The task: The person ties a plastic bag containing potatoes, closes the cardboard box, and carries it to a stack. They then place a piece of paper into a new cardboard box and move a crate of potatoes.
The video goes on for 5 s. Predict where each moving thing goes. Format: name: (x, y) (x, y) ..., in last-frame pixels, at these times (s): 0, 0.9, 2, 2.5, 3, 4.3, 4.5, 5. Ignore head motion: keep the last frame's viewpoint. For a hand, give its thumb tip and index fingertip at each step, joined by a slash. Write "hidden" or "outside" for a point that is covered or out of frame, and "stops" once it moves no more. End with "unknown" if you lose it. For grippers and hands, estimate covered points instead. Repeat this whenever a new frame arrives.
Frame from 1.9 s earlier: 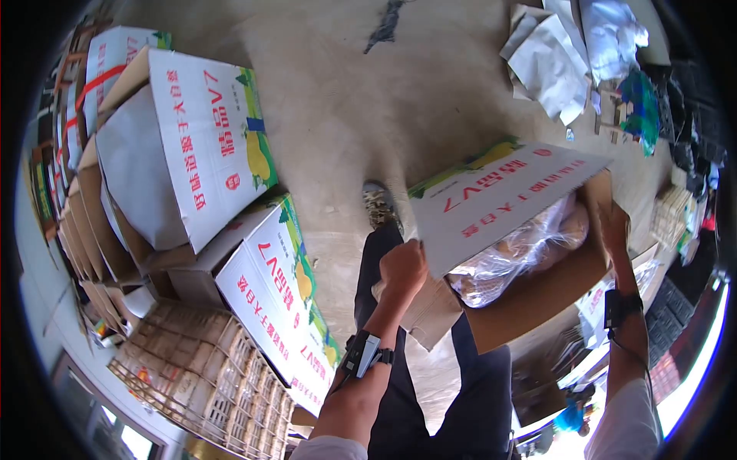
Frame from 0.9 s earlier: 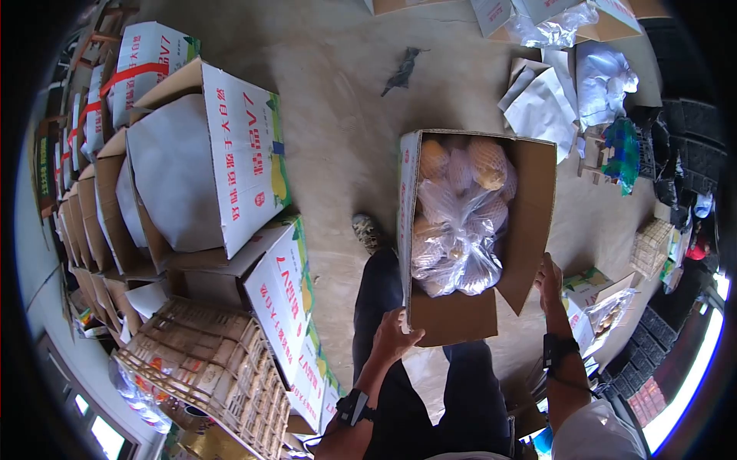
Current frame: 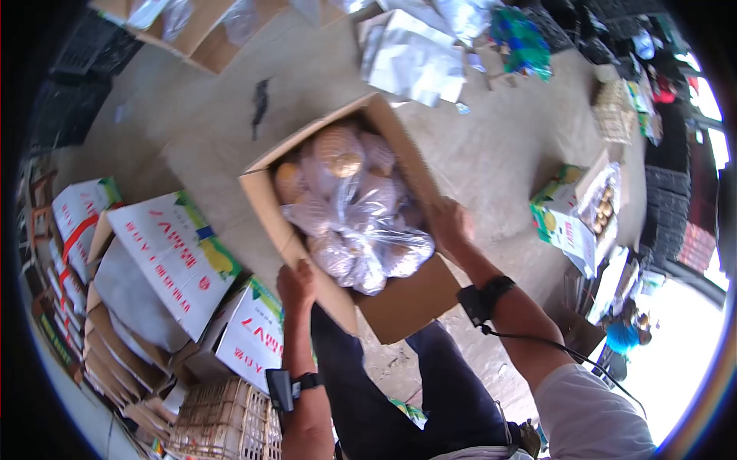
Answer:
cardboard box of bagged potatoes: (355, 213) (348, 228) (334, 267) (328, 312) (325, 316) (337, 313) (333, 319) (322, 326)
left hand: (304, 259)/(297, 272) (311, 295)/(313, 301) (384, 356)/(393, 361) (318, 390)/(320, 392) (319, 389)/(321, 391) (359, 386)/(366, 388) (353, 390)/(358, 393) (337, 396)/(340, 397)
right hand: (431, 206)/(436, 206) (420, 210)/(425, 204) (408, 260)/(418, 249) (394, 353)/(408, 353) (248, 307)/(231, 290) (400, 351)/(408, 342) (392, 352)/(403, 350) (369, 383)/(378, 383)

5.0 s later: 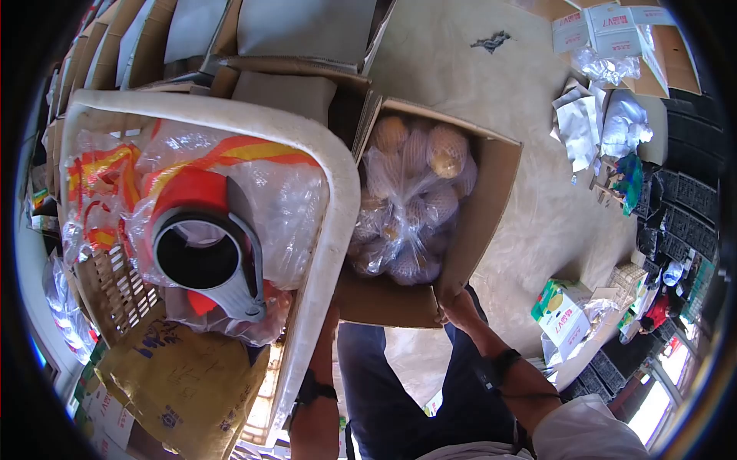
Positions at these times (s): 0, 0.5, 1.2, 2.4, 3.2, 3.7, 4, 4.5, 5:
cardboard box of bagged potatoes: (417, 207) (386, 199) stops
white sheet of paper: (578, 129) (578, 129) (578, 129) (578, 129) (574, 125) (541, 145) (448, 180) (419, 223) (419, 223)
left hand: (336, 297)/(334, 302) (382, 334)/(385, 340) (471, 361)/(465, 364) (510, 341)/(501, 342) (554, 306)/(552, 311) (541, 316)/(536, 322) (525, 331)/(520, 337) (506, 345)/(503, 347) (519, 331)/(512, 332)
right hand: (437, 295)/(439, 303) (488, 303)/(485, 302) (537, 383)/(535, 383) (591, 223)/(590, 228) (582, 146)/(583, 149) (593, 196)/(581, 190) (499, 287)/(487, 286) (443, 332)/(442, 333) (574, 263)/(573, 269)

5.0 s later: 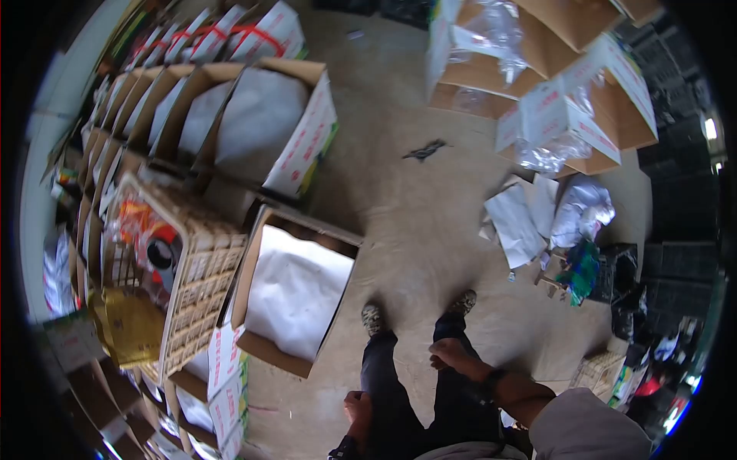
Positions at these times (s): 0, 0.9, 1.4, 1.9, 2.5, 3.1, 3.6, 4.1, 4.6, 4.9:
left hand: (365, 394)/(363, 394) (513, 311)/(508, 313) (506, 274)/(501, 277) (533, 314)/(527, 313) (594, 330)/(590, 331) (624, 314)/(619, 315) (570, 371)/(566, 371) (563, 354)/(556, 359) (576, 348)/(571, 352) (577, 348)/(572, 351)
right hand: (430, 347)/(431, 353) (579, 360)/(574, 361) (566, 388)/(559, 390) (579, 388)/(572, 388) (563, 420)/(558, 420) (617, 376)/(612, 376) (613, 359)/(610, 359) (647, 241)/(641, 243) (660, 129)/(646, 126) (660, 125)/(654, 120)

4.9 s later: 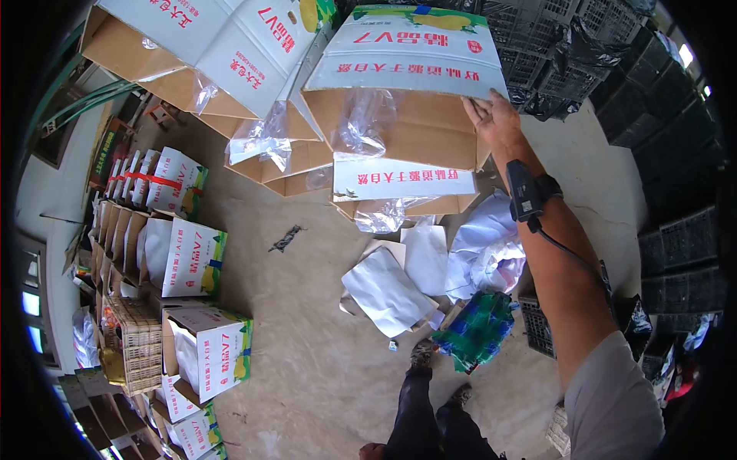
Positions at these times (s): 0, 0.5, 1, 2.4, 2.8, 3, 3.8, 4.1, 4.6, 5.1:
empty printed cardboard box with plastic liner: (405, 86) (561, 227) (645, 414) (583, 420) (582, 413) (576, 412) (581, 411) (593, 405) (600, 396) (581, 406)
left hand: (384, 445)/(386, 446) (391, 434)/(390, 433) (422, 440)/(416, 437) (608, 363)/(604, 365) (606, 354)/(601, 356) (607, 346)/(602, 348) (601, 356)/(597, 358) (615, 340)/(610, 342) (609, 329)/(605, 331) (595, 321)/(592, 322)
right hand: (493, 90)/(483, 88) (689, 224)/(682, 222) unknown

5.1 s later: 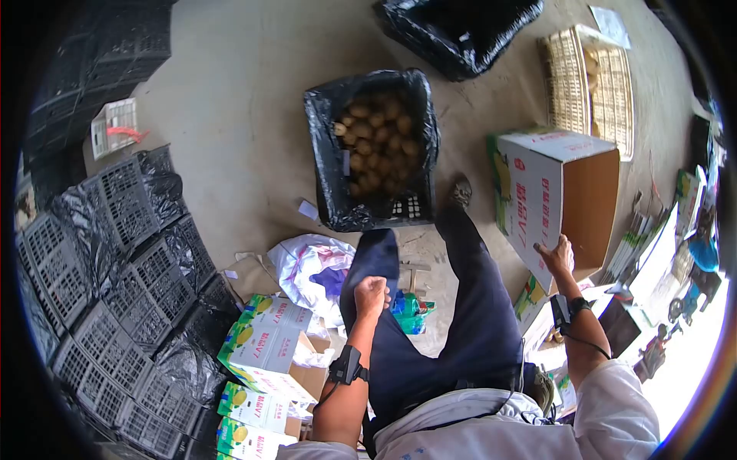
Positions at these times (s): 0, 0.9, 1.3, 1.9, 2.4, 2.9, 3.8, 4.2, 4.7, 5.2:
empty printed cardboard box with plastic liner: (553, 205) (519, 184) (532, 192) (531, 198) (542, 242) (551, 276) (548, 266) (553, 247) (550, 247) (537, 295)
wooden stool with green and blue seat: (407, 310) (395, 303) (403, 291) (412, 290) (411, 283) hidden hidden hidden hidden hidden
left hand: (386, 278)/(387, 281) (414, 302)/(412, 297) (433, 290)/(422, 282) (434, 292)/(424, 285) (424, 295)/(424, 291) (370, 291)/(362, 282) (430, 312)/(429, 307) (458, 279)/(459, 277) (454, 278)/(457, 277) (474, 275)/(474, 263)
right hand: (542, 245)/(556, 239) (524, 226)/(531, 224) (541, 232)/(546, 236) (542, 233)/(545, 231) (533, 253)/(539, 249) (535, 296)/(542, 291) (524, 284)/(530, 281) (529, 277)/(538, 274) (529, 277)/(536, 273) (513, 327)/(518, 323)

